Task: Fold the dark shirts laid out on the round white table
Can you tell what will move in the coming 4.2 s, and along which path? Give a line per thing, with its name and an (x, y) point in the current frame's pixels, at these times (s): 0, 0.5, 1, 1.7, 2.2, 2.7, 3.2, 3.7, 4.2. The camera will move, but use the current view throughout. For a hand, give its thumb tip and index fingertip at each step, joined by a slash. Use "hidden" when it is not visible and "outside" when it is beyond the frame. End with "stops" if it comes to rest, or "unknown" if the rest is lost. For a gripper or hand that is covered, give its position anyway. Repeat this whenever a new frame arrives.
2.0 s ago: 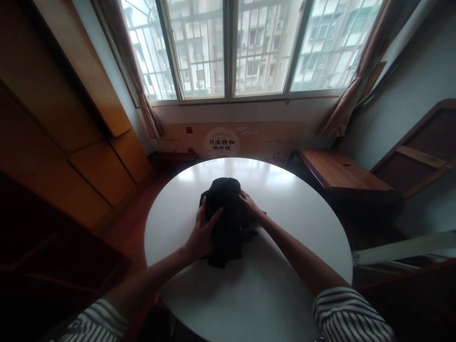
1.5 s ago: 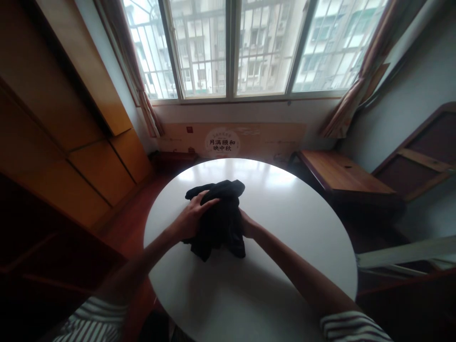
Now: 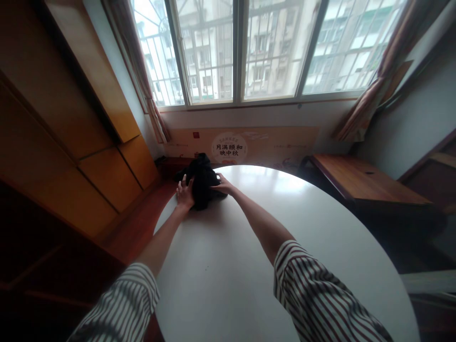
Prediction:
left hand: (192, 192)/(194, 176) (226, 222)/(237, 217) (242, 250)/(243, 220) (244, 255)/(242, 220) (244, 256)/(242, 220) (243, 242)/(243, 228) (213, 187)/(210, 187) (203, 165)/(197, 164) unknown
right hand: (208, 188)/(213, 174) (264, 229)/(268, 236) (264, 258)/(264, 224) (263, 263)/(266, 224) (263, 262)/(266, 224) (263, 259)/(260, 233) (276, 236)/(274, 236) (272, 236)/(276, 233) (273, 232)/(273, 233)

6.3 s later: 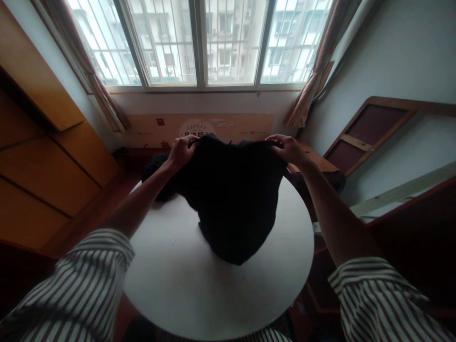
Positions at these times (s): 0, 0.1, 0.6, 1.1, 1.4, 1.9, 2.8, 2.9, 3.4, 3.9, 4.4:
black polo shirt: (235, 193) (235, 185) (231, 194) (230, 196) (240, 196) (238, 195) (238, 195) (236, 234) (237, 233) (233, 227) (233, 227)
left hand: (199, 151)/(201, 150) (205, 144)/(207, 141) (220, 213)/(221, 208) (219, 206)/(222, 206) (197, 180)/(202, 179) (215, 218)/(229, 209) (184, 203)/(185, 205) (193, 191)/(192, 188) (179, 160)/(175, 158) (213, 224)/(206, 222) (206, 223)/(205, 226)

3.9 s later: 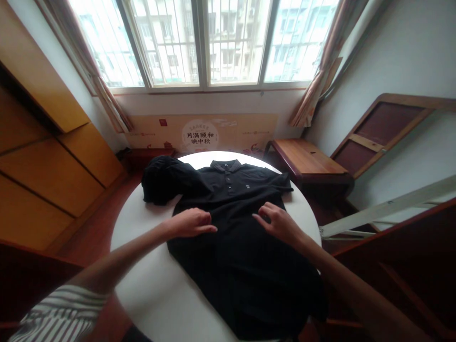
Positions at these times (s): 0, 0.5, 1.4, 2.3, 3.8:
left hand: (214, 229)/(207, 227) (206, 228)/(205, 231) (223, 169)/(222, 165) (217, 213)/(218, 213) unknown
right hand: (256, 216)/(260, 217) (243, 223)/(248, 226) (230, 171)/(231, 167) (207, 341)/(180, 330) (163, 313)/(155, 271)

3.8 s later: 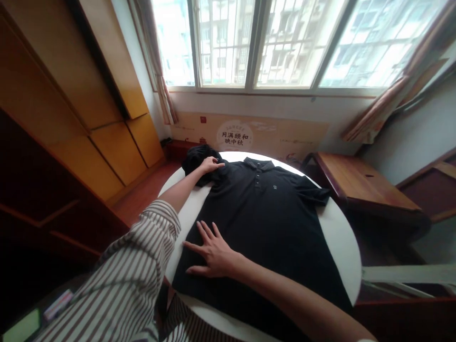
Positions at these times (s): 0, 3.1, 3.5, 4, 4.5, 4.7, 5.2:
black polo shirt: hidden (252, 245) (253, 243) (251, 245) (249, 238) (248, 237) (250, 235)
right hand: (187, 275)/(184, 241) (316, 192)/(327, 188) (319, 182)/(323, 176) (299, 181)/(297, 181) (289, 173)/(295, 173) (290, 173)/(294, 172) (279, 169)/(283, 170)

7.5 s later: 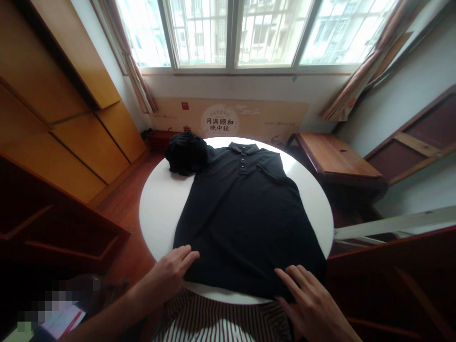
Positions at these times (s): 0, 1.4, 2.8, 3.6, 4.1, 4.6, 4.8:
left hand: (175, 269)/(199, 257) (163, 265)/(155, 272) (211, 170)/(209, 168) (216, 157)/(218, 157) (213, 151)/(213, 148) (215, 155)/(213, 151) (215, 151)/(213, 149)
right hand: (285, 287)/(274, 271) (319, 300)/(308, 282) unknown

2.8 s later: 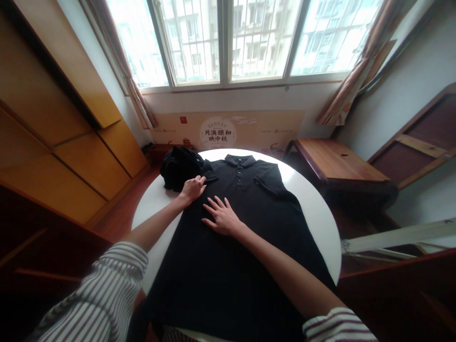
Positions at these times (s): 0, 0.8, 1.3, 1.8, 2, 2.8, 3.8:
left hand: (206, 185)/(205, 182) (212, 171)/(214, 171) (209, 165)/(210, 161) (211, 168)/(209, 164) (211, 164)/(209, 162) (206, 159)/(204, 158) (205, 193)/(206, 185)

